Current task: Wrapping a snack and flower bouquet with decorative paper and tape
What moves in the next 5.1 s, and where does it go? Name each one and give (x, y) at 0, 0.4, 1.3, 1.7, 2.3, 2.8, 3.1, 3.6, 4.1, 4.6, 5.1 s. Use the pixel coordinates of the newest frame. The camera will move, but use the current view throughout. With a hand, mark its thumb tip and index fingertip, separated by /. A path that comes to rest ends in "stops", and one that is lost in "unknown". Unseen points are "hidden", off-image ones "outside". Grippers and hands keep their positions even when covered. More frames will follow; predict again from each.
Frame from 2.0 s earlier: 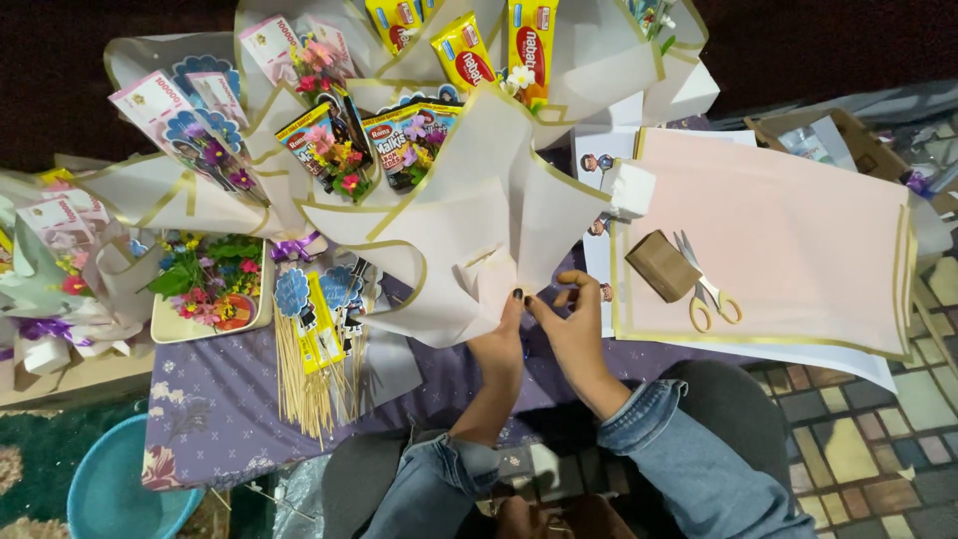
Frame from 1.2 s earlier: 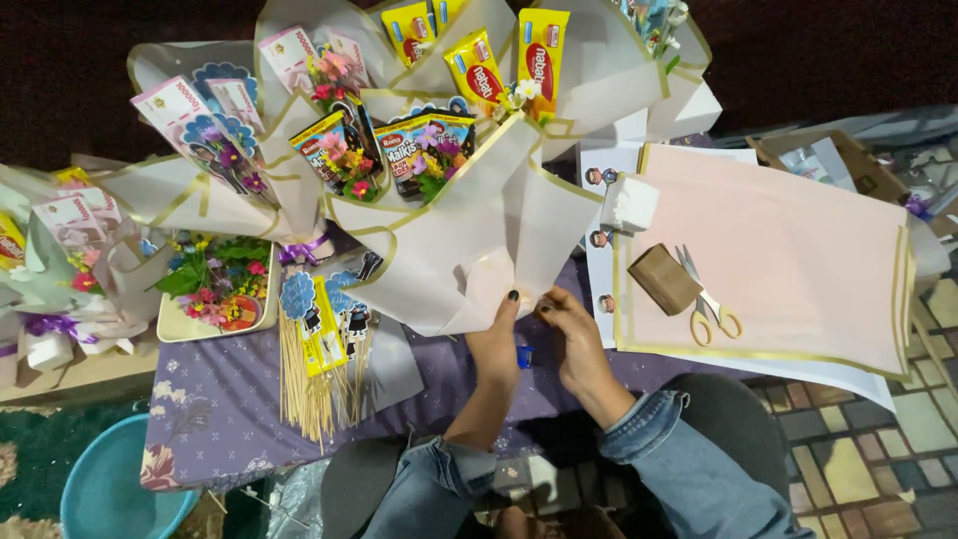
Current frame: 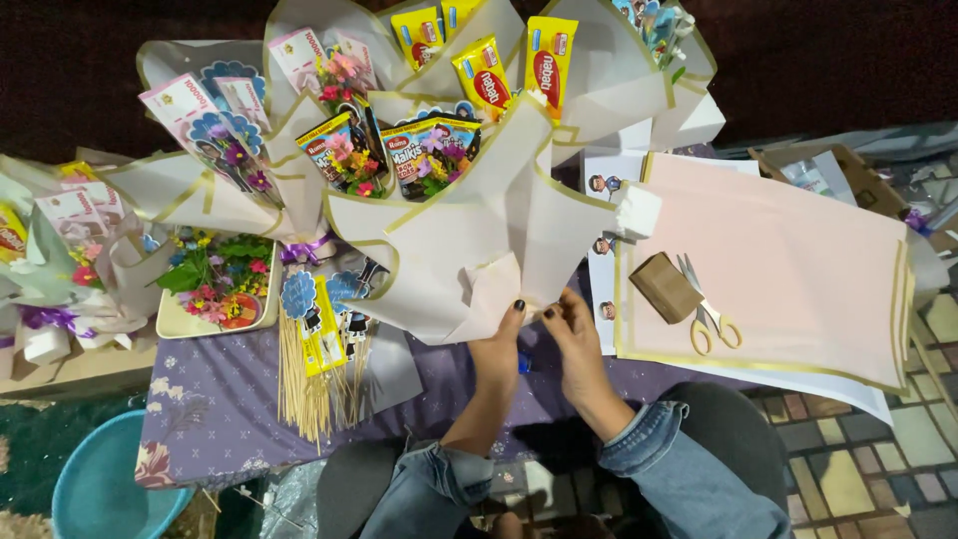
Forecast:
gold-edged translucent bouquet wrap with foam base: (479, 240) (486, 241) (539, 215) (542, 220) (547, 217) (540, 220) (539, 217) (536, 221) (537, 213) (534, 217) (526, 219)
left hand: (528, 310)/(489, 289) (542, 318)/(510, 288) (530, 328)/(506, 297) (525, 330)/(508, 301) (505, 323)/(495, 310) (511, 323)/(501, 307) (516, 330)/(501, 315) (515, 332)/(503, 323) (519, 333)/(506, 333) (510, 331)/(498, 325) (511, 330)/(494, 318)
right hand: (544, 310)/(554, 289) (536, 313)/(542, 294) (564, 299)/(577, 289) (557, 303)/(577, 288) (554, 309)/(571, 289) (559, 307)/(576, 288) (550, 312)/(571, 294) (546, 319)/(566, 300) (543, 318)/(557, 304) (544, 319)/(558, 305) (535, 320)/(553, 299)

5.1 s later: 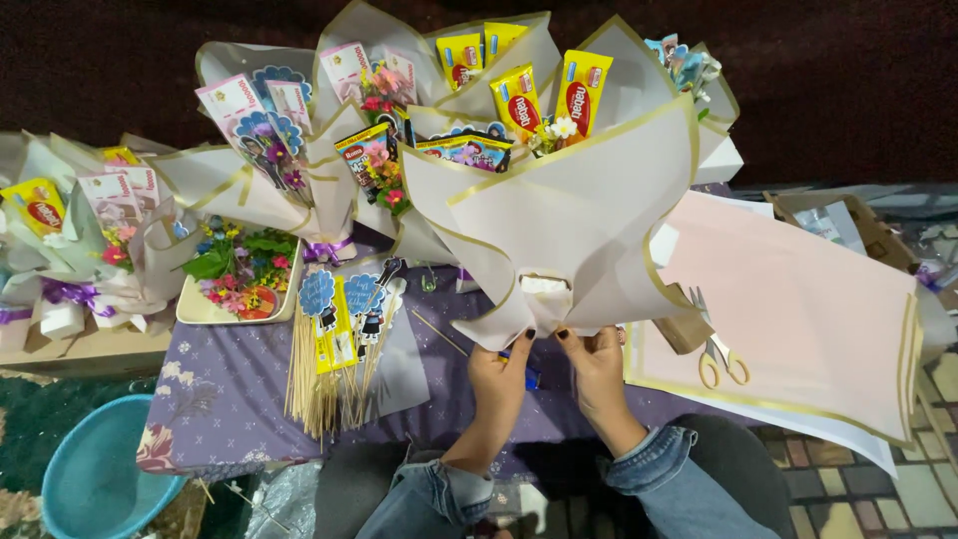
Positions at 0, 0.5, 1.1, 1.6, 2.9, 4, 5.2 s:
gold-edged translucent bouquet wrap with foam base: (557, 234) (551, 231) (528, 253) (508, 244) (490, 254) (496, 251) (503, 243)
left hand: (532, 337)/(516, 325) (547, 338)/(524, 316) (555, 352)/(533, 321) (546, 338)/(521, 311) (537, 326)/(514, 307) (545, 324)/(515, 302) (549, 331)/(522, 314)
right hand: (558, 329)/(575, 311) (565, 327)/(578, 309) (564, 341)/(576, 316) (550, 335)/(571, 295) (540, 333)/(540, 317) (549, 321)/(546, 310) (542, 330)/(537, 316)

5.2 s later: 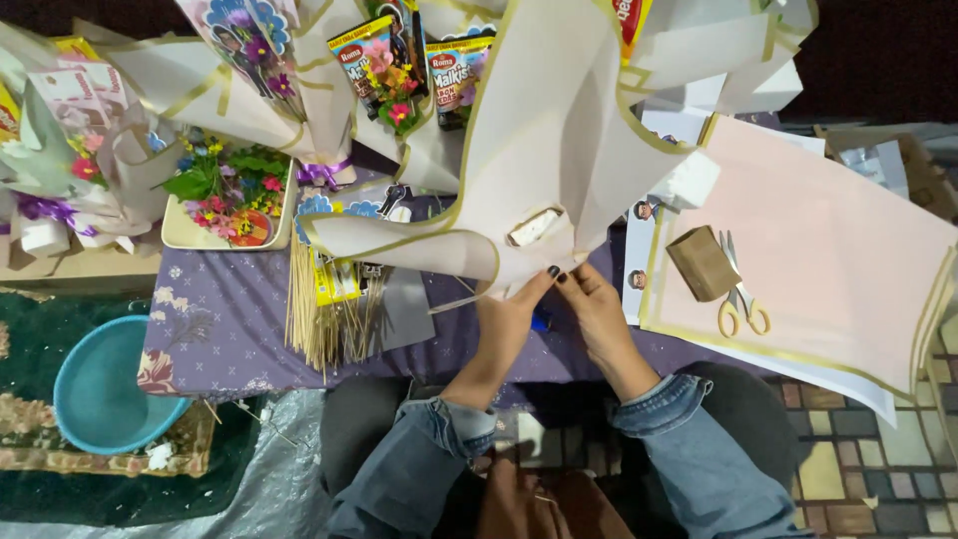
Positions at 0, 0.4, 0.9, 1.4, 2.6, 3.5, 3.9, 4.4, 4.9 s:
left hand: (567, 276)/(537, 255) (556, 265)/(524, 240) (562, 267)/(529, 248) (555, 264)/(528, 245) (555, 261)/(519, 237) (544, 250)/(510, 234) (545, 249)/(512, 230) (552, 250)/(520, 230) (555, 251)/(523, 233)
right hand: (559, 273)/(553, 258) (556, 308)/(553, 303) (534, 319)/(541, 310) (540, 315)/(546, 317) (547, 320)/(551, 318) (572, 264)/(569, 259) (567, 261)/(565, 257) (566, 260)/(565, 254) (553, 254)/(561, 243)

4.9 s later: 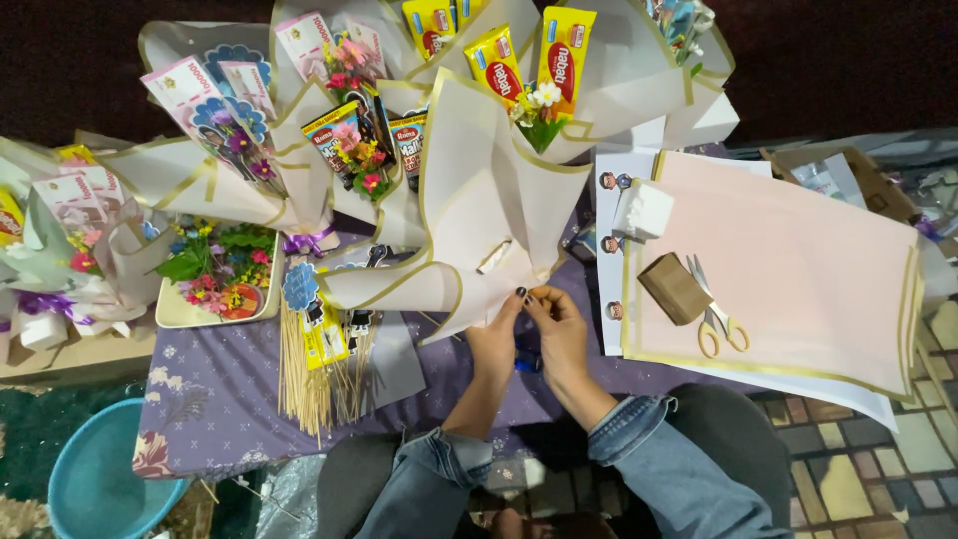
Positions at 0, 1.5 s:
right hand: (523, 300)/(531, 289) (561, 301)/(560, 306)

